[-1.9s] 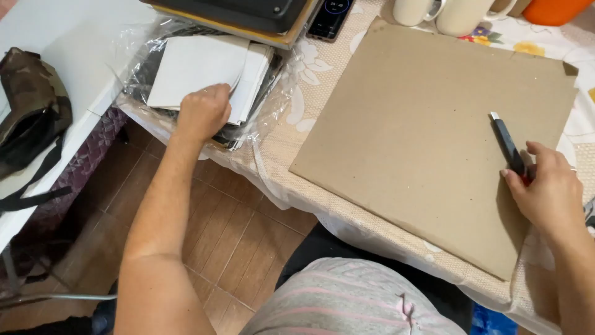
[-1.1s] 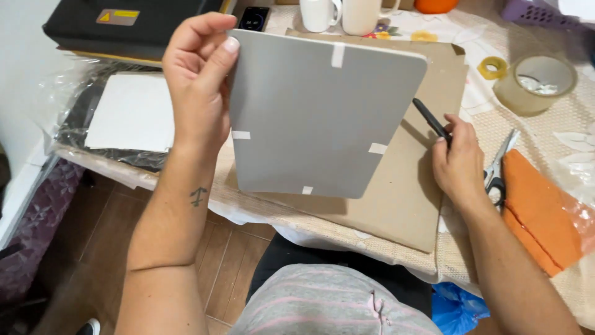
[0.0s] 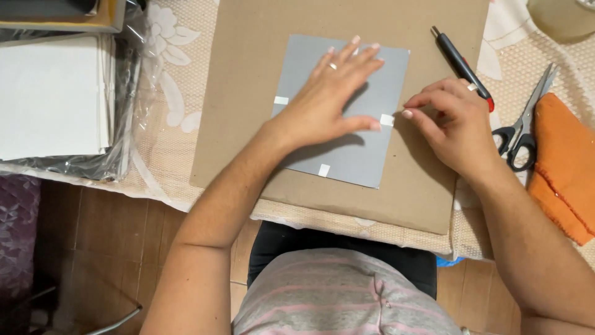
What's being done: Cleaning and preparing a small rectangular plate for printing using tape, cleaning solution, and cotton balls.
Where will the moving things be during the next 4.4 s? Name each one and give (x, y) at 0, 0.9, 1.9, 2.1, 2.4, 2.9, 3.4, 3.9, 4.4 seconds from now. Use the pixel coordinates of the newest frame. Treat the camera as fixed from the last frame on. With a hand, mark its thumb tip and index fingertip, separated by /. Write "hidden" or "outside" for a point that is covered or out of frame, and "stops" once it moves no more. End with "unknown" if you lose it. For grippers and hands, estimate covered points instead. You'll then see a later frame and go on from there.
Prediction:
left hand: (381, 130)/(383, 63) (377, 150)/(381, 86) stops
right hand: (406, 110)/(408, 109) (381, 126)/(378, 119) (386, 119)/(391, 119) (387, 118)/(382, 109) (386, 117)/(389, 121) (407, 137)/(417, 125) (419, 123)/(407, 124) (396, 130)/(396, 104) (356, 61)/(354, 58)

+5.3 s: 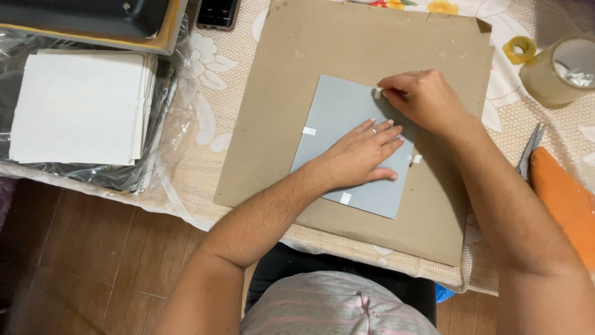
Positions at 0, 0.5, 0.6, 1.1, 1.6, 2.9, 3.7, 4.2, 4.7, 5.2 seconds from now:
left hand: (397, 178)/(400, 141) (358, 94)/(359, 101) (357, 91)/(359, 100) (366, 95)/(369, 97) (369, 94)/(370, 99) (366, 102)/(368, 108) (359, 96)/(364, 107) (371, 86)/(373, 88) (374, 94)/(372, 99) (377, 77)/(380, 79)
right hand: (390, 94)/(383, 89) (392, 121)/(387, 115) stops

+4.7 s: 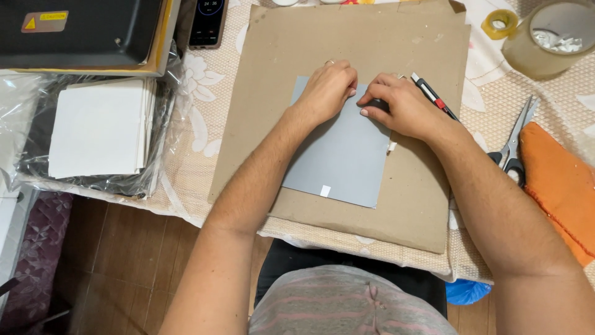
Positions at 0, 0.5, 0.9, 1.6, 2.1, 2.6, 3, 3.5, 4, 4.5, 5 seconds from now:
left hand: (351, 88)/(347, 92) (346, 71)/(349, 73) (343, 96)/(348, 97) (358, 72)/(353, 72) (291, 101)/(297, 93) (290, 175)/(288, 165) (323, 207)/(322, 170) (320, 200)/(320, 169) (321, 200)/(320, 170) (318, 187)/(316, 185) (323, 184)/(322, 185)
right hand: (364, 112)/(363, 106) (364, 112)/(363, 106) (366, 113)/(368, 105) (364, 112)/(355, 98) (363, 114)/(361, 101) (393, 126)/(396, 112) (334, 193)/(331, 192) (329, 190)/(330, 193) (330, 190)/(328, 190) (337, 170)/(330, 156) (331, 158)/(323, 143)

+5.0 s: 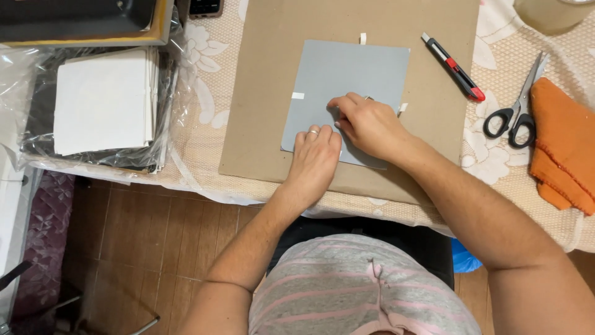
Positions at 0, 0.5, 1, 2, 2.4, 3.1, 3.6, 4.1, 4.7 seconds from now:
gray rectangular plate: (347, 100) (347, 100) (347, 100) (347, 100) (345, 96) (313, 67) (346, 28) outside (374, 136)
purple printed paper with white back: hidden hidden hidden hidden hidden (333, 118) (302, 85) (248, 27) (287, 99)
small white tape strip: (337, 156) (337, 156) (337, 157) (335, 161) (331, 158) (317, 161) hidden hidden hidden
left hand: (335, 149)/(334, 150) (337, 154)/(334, 152) (335, 157)/(331, 163) (325, 156)/(328, 163) (320, 155)/(324, 163) (312, 165)/(313, 163) (294, 147)/(262, 124) (228, 65)/(233, 35) (261, 134)/(275, 122)
right hand: (342, 123)/(334, 107) (341, 123)/(334, 106) (336, 131)/(332, 106) (377, 168)/(375, 153) (392, 163)/(379, 154) (358, 41)/(361, 34) unknown

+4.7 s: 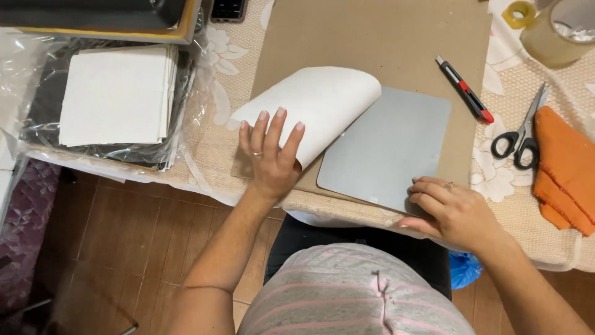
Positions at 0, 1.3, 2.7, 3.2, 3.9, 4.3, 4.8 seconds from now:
gray rectangular plate: (389, 149) (380, 143) (380, 143) (380, 143) (284, 75) stops
purple printed paper with white back: (311, 107) (404, 153) (494, 125) (537, 157) (424, 102) (433, 60) (381, 138)
left hand: (281, 139)/(299, 128) (337, 156)/(342, 109) (320, 142)/(314, 113) (314, 153)/(311, 141) (235, 86)/(216, 83) (306, 138)/(290, 116) (296, 120)/(312, 115)
right hand: (400, 222)/(414, 201) (444, 141)/(456, 125) (523, 150)/(527, 137) (507, 160)/(496, 158) (439, 133)/(443, 124) (478, 108)/(480, 109) (437, 154)/(430, 164)

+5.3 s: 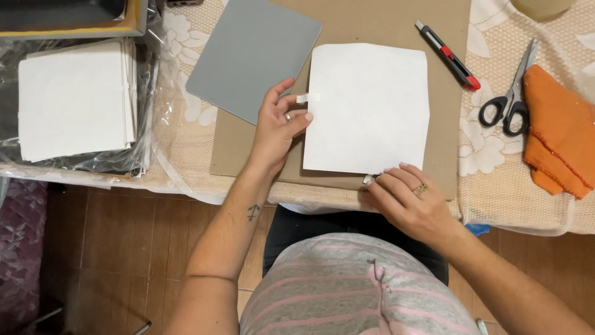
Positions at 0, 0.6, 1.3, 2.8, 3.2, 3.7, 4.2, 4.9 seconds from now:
purple printed paper with white back: (367, 109) (370, 99) (374, 101) (374, 101) (374, 101) (374, 101) (374, 101) (387, 107)
small white tape strip: (368, 179) (370, 170) (363, 169) (379, 146) (385, 133) (412, 62) outside outside
left hand: (309, 117)/(290, 82) (314, 106)/(299, 75) (366, 195)/(363, 166) (363, 191)/(363, 166) (363, 190)/(364, 165) (362, 189)/(362, 167) (360, 184)/(355, 161) (312, 132)/(320, 110)
right hand: (367, 190)/(370, 183) (374, 164)/(380, 165) (373, 167)/(372, 165) (383, 144)/(382, 144) (395, 128)/(391, 133) outside (450, 71)/(452, 57) (358, 170)/(344, 132)

